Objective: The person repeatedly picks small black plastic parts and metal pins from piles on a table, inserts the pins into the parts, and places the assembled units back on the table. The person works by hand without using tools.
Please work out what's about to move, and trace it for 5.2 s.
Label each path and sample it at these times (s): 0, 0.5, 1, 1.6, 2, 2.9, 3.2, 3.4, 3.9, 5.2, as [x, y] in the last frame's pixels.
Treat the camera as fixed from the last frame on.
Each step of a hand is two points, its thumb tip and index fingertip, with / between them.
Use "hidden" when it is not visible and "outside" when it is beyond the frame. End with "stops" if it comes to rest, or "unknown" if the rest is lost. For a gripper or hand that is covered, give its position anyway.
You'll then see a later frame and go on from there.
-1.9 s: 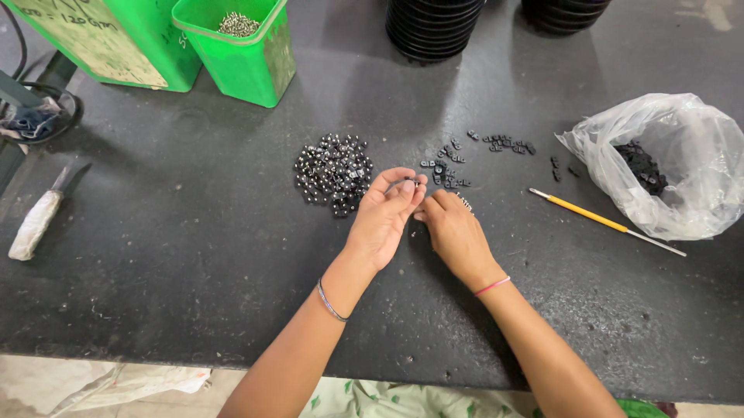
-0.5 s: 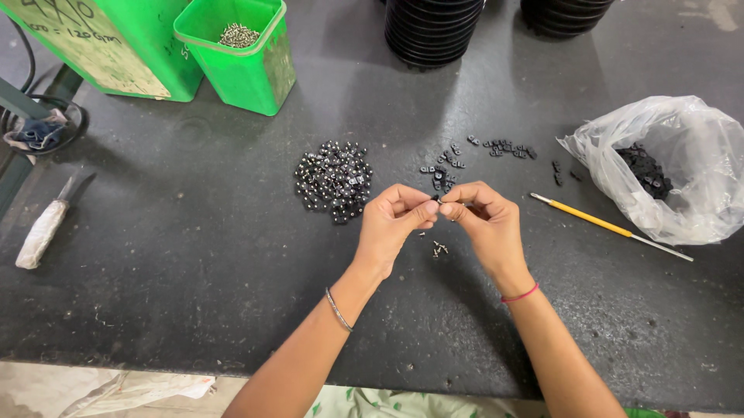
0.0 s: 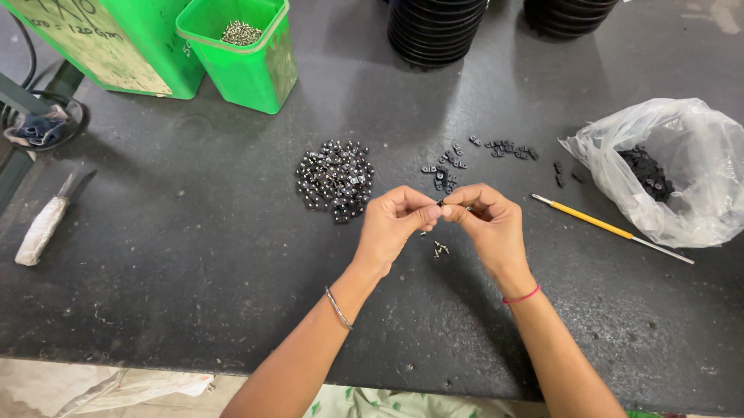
small metal pin: [423, 235] [423, 235] [423, 235] [423, 235] [423, 235] [423, 235] [423, 235] [427, 226] [436, 202] hidden
left hand: [437, 210]/[432, 210] [435, 209]/[434, 199] [429, 206]/[433, 198] [432, 203]/[435, 200] [357, 168]/[354, 161] [421, 199]/[417, 192] [413, 193]/[412, 182] [416, 193]/[414, 182] [429, 203]/[428, 195] [423, 195]/[428, 181]
right hand: [446, 209]/[450, 201] [447, 207]/[448, 197] [446, 208]/[448, 201] [446, 205]/[450, 206] [491, 182]/[493, 171] [438, 213]/[434, 204] [429, 235]/[425, 227] [430, 226]/[428, 219] [441, 203]/[447, 196] [443, 205]/[443, 193]

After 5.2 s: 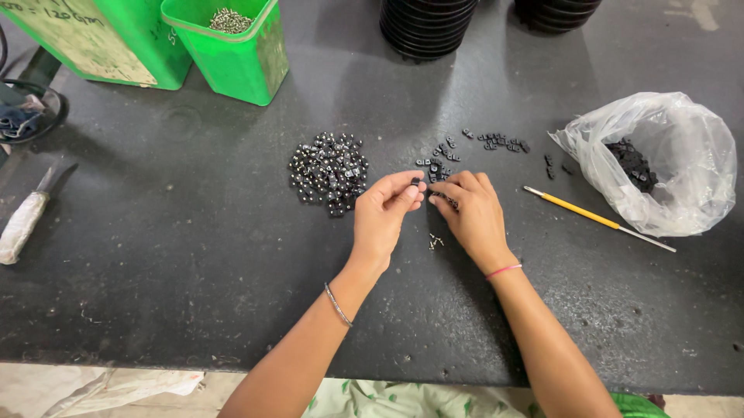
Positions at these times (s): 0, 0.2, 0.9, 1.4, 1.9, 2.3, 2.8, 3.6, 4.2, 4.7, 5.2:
small black plastic part: [415, 181] [419, 182] [426, 192] [431, 197] hidden hidden hidden hidden hidden hidden hidden
small black plastic part: hidden hidden hidden hidden hidden hidden [423, 183] [406, 186] [414, 184] [420, 190] [419, 190]
left hand: [415, 189]/[420, 175] [418, 190]/[419, 178] [425, 199]/[421, 192] [428, 203]/[428, 199] [366, 174]/[363, 159] [404, 195]/[403, 186] [411, 203]/[413, 183] [404, 189]/[404, 183] [408, 189]/[405, 185] [413, 194]/[414, 191] [412, 194]/[413, 192]
right hand: [434, 199]/[435, 187] [435, 198]/[436, 192] [433, 195]/[441, 191] [437, 197]/[438, 189] [466, 185]/[467, 176] [444, 187]/[448, 181] [428, 193]/[432, 187] [436, 203]/[433, 196] [437, 195]/[436, 189] [432, 198]/[433, 189] [431, 199]/[429, 191]

